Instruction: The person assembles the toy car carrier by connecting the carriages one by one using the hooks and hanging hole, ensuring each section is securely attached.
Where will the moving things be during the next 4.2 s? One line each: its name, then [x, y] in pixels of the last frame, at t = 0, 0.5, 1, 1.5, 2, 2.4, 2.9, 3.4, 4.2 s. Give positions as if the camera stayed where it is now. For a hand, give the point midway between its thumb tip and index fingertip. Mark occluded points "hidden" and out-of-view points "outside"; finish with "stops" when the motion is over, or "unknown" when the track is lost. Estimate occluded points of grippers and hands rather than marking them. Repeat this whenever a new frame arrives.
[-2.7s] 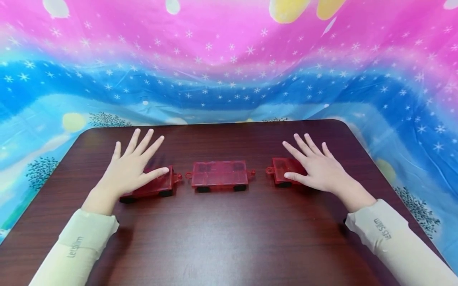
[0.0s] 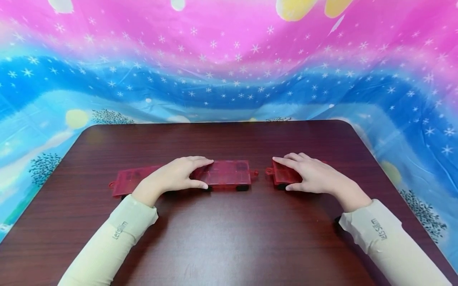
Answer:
translucent red toy carriage: [303, 172] [298, 171] [295, 171] [291, 172] stops
right hand: [283, 174] [277, 173] [274, 173] [270, 173] [270, 175] [270, 175] [258, 171] [235, 172] [212, 178]

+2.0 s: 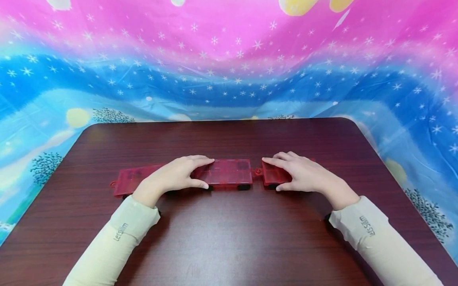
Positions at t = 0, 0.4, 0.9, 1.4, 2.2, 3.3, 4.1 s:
translucent red toy carriage: [146, 180] [146, 180] [146, 180] [146, 180] [147, 179] [152, 179] [155, 178]
left hand: [213, 174] [210, 173] [196, 172] [176, 174] [170, 180] [175, 178] [178, 177]
right hand: [272, 175] [272, 174] [260, 170] [237, 172] [214, 177] stops

